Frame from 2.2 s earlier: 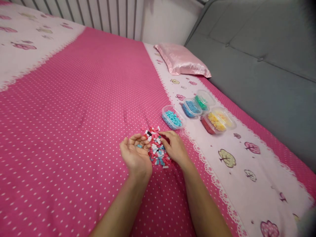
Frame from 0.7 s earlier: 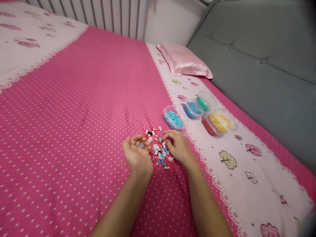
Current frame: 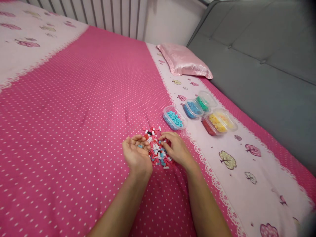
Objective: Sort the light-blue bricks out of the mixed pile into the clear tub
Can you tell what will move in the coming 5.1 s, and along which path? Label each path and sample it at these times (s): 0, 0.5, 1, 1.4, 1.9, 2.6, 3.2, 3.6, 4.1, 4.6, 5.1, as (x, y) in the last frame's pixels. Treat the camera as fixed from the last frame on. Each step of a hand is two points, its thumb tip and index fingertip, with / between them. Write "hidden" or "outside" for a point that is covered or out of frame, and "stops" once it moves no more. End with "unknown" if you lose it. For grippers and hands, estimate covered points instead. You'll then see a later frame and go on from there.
handful of light-blue bricks: (140, 145) (141, 145) (142, 144) (152, 143) (127, 142) (132, 144) (133, 144) (133, 145) (149, 145) (141, 144) (141, 145)
light-blue brick: hidden hidden hidden hidden hidden hidden (177, 140) (176, 138) (162, 136) hidden hidden
left hand: (129, 137)/(138, 138) (131, 137)/(140, 136) (131, 136)/(142, 134) (138, 131)/(152, 128) (119, 133)/(123, 134) (126, 136)/(129, 137) (127, 137)/(129, 137) (128, 136)/(130, 137) (143, 132)/(154, 130) (136, 134)/(142, 134) (137, 134)/(140, 138)
right hand: (163, 142)/(158, 140) (167, 138)/(163, 137) (163, 141)/(161, 139) (164, 138)/(160, 130) (156, 152)/(151, 147) (176, 141)/(174, 137) (179, 142)/(176, 138) (175, 139)/(174, 137) (164, 139)/(161, 134) (173, 142)/(170, 141) (171, 149)/(164, 146)

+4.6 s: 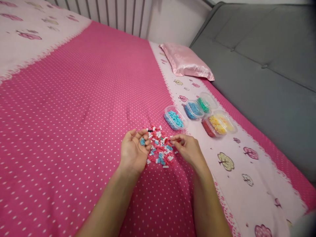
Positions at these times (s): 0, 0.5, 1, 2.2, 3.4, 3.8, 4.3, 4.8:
handful of light-blue bricks: (142, 142) (142, 143) (141, 144) (134, 140) (135, 142) (135, 143) (147, 143) (139, 142)
light-blue brick: hidden hidden hidden hidden hidden (157, 147) (161, 137) hidden
left hand: (137, 131)/(144, 132) (138, 132)/(141, 136) (139, 134)/(143, 136) (129, 131)/(135, 133) (134, 132)/(135, 135) (134, 132)/(136, 135) (142, 133)/(150, 133) (136, 133)/(142, 134)
right hand: (173, 141)/(170, 140) (170, 148)/(164, 145) (172, 139)/(171, 138) (165, 140)/(159, 139) (160, 147)/(155, 144) (159, 148)/(156, 146) (163, 139)/(160, 134) (162, 141)/(157, 138)

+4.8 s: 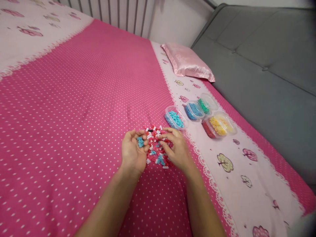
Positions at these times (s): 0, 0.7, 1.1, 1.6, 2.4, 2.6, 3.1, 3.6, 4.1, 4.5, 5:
handful of light-blue bricks: (140, 142) (142, 142) (151, 143) (141, 141) (140, 142) (141, 142) (146, 142) (148, 142) (145, 142) (146, 142) (155, 144)
light-blue brick: hidden (159, 142) (163, 134) hidden hidden hidden hidden hidden hidden hidden hidden
light-blue brick: hidden hidden hidden hidden hidden hidden hidden hidden (173, 149) (173, 143) hidden
left hand: (137, 133)/(143, 133) (138, 133)/(143, 134) (144, 131)/(154, 130) (136, 132)/(143, 132) (137, 132)/(141, 134) (138, 133)/(142, 134) (142, 133)/(149, 132) (145, 133)/(152, 133) (143, 133)/(147, 134) (144, 133)/(148, 134) (151, 133)/(159, 133)
right hand: (162, 141)/(158, 138) (162, 142)/(159, 140) (167, 136)/(162, 131) (163, 141)/(160, 139) (161, 146)/(157, 144) (159, 147)/(156, 145) (166, 138)/(164, 137) (177, 136)/(175, 134) (177, 153)/(170, 148) (176, 144)/(170, 141) (169, 138)/(165, 129)

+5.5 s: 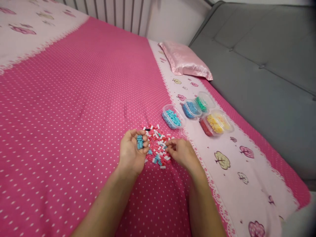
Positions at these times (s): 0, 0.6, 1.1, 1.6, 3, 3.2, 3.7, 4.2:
handful of light-blue bricks: (140, 142) (141, 142) (145, 143) (145, 143) (147, 144) (152, 144) (139, 143) (139, 143)
light-blue brick: hidden hidden hidden hidden (164, 135) (158, 137) hidden hidden
left hand: (137, 132)/(142, 134) (138, 132)/(142, 134) (141, 133)/(148, 134) (143, 133)/(150, 135) (142, 133)/(152, 133) (145, 131)/(157, 132) (138, 133)/(140, 134) (138, 133)/(141, 134)
right hand: (170, 149)/(165, 147) (167, 151)/(164, 151) (164, 141)/(163, 140) (164, 142)/(162, 141) (163, 137)/(165, 134) (162, 138)/(161, 131) (165, 155)/(164, 154) (164, 153)/(161, 150)

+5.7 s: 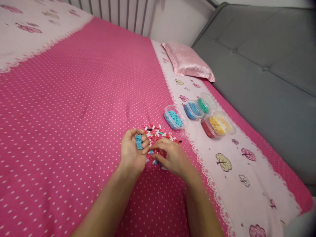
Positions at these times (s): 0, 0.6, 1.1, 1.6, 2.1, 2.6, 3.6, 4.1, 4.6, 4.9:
handful of light-blue bricks: (139, 142) (140, 142) (140, 142) (140, 142) (144, 141) (151, 143) (149, 138) (172, 121) (187, 109) hidden
light-blue brick: hidden hidden hidden (157, 146) (174, 130) hidden hidden hidden hidden hidden
left hand: (138, 132)/(141, 133) (140, 132)/(142, 134) (140, 132)/(143, 134) (139, 132)/(142, 134) (143, 134)/(147, 133) (149, 134)/(156, 132) (142, 130)/(152, 124) (162, 136)/(163, 123) (129, 129)/(139, 113) (120, 124)/(129, 110)
right hand: (155, 154)/(150, 149) (153, 156)/(150, 149) (155, 154)/(151, 151) (158, 149)/(153, 145) (176, 133)/(175, 127) (168, 139)/(166, 129) (163, 138)/(159, 125) (167, 133)/(149, 127) (204, 101)/(189, 96) (213, 109)/(199, 101)

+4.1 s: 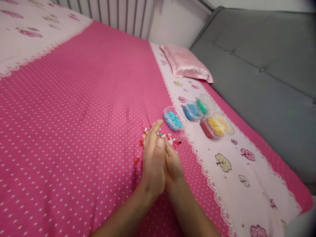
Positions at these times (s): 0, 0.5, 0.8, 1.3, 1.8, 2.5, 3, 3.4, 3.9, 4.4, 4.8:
handful of light-blue bricks: (171, 122) (186, 111) hidden hidden hidden hidden hidden hidden hidden hidden hidden
left hand: (161, 138)/(163, 124) (129, 131)/(139, 115) (121, 126)/(129, 112) (122, 119)/(123, 109) (120, 159)/(113, 142) (120, 170)/(112, 149) (121, 168)/(114, 148) (121, 169)/(114, 148) (121, 169)/(114, 149) (146, 151)/(135, 136) (156, 159)/(159, 153)
right hand: (167, 134)/(149, 129) (203, 102)/(188, 98) (212, 110)/(197, 103) (208, 180)/(214, 170) (217, 186)/(223, 177) (215, 181)/(224, 176) (217, 177)/(226, 173) (217, 177)/(226, 174) (222, 171)/(228, 168) (233, 173)/(238, 170) (234, 174)/(239, 171)

